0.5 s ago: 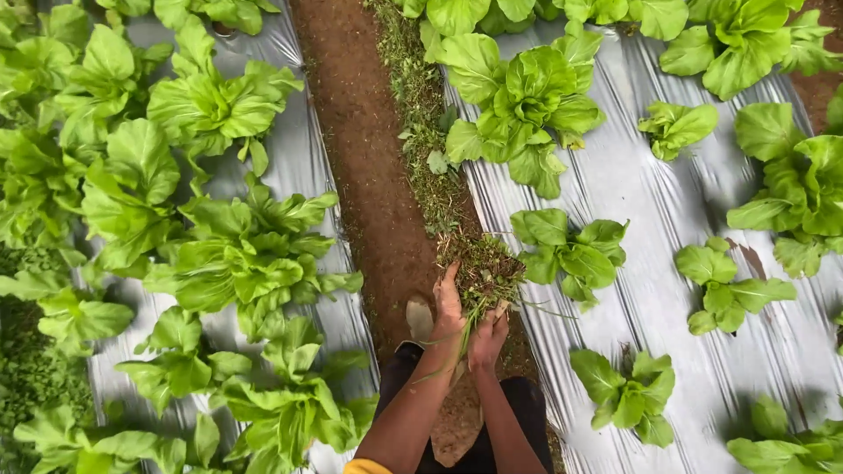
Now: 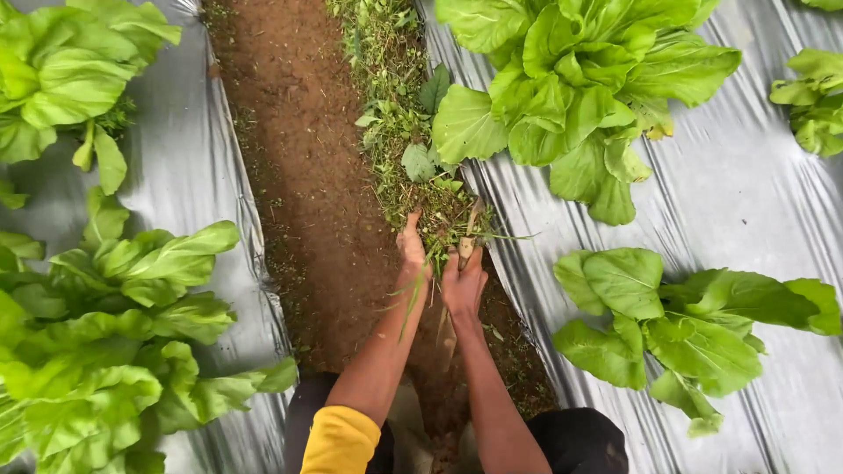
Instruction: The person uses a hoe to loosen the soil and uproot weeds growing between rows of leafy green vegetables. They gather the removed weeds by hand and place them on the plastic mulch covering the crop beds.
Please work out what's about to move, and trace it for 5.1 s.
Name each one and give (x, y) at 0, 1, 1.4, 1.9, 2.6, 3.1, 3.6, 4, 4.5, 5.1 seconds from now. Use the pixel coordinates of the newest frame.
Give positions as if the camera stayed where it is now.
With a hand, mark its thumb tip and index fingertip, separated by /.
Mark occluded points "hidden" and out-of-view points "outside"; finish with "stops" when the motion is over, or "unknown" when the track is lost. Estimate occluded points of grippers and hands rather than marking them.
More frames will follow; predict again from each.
wooden-handled hand hoe: (460, 270) (473, 275) (462, 273) (467, 297) (462, 275) (466, 278) (467, 292) (476, 290) (487, 284) (481, 303)
bunch of uprooted weeds: (445, 221) (436, 222) (425, 220) stops
left hand: (420, 206)/(404, 224) (409, 221)/(405, 227) (425, 214)/(409, 217) (433, 216)/(413, 213) (452, 223)/(410, 213) (454, 229)/(417, 214) (447, 228)/(414, 216) (461, 233)/(411, 213) (455, 241)/(414, 222) (484, 242)/(478, 246)
right hand: (454, 256)/(458, 256) (465, 266)/(492, 258) (451, 267)/(462, 261) (458, 288)/(469, 285) (453, 264)/(474, 257) (458, 273)/(463, 275) (457, 284)/(482, 281) (465, 288)/(472, 289) (484, 272)/(488, 275) (476, 280)/(474, 281)

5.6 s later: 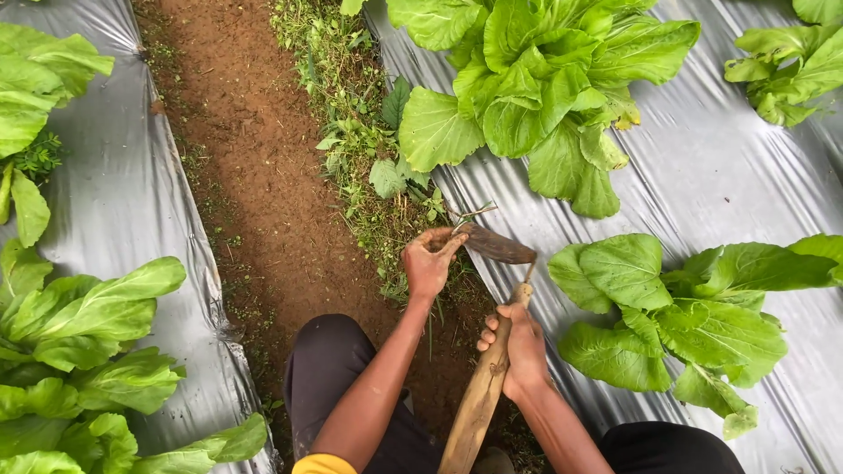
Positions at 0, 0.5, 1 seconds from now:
wooden-handled hand hoe: (506, 329) (523, 339) outside
left hand: (462, 240)/(455, 235) (490, 272)/(472, 226) (748, 400)/(720, 371)
right hand: (499, 309)/(505, 315) (523, 313)/(529, 324) outside

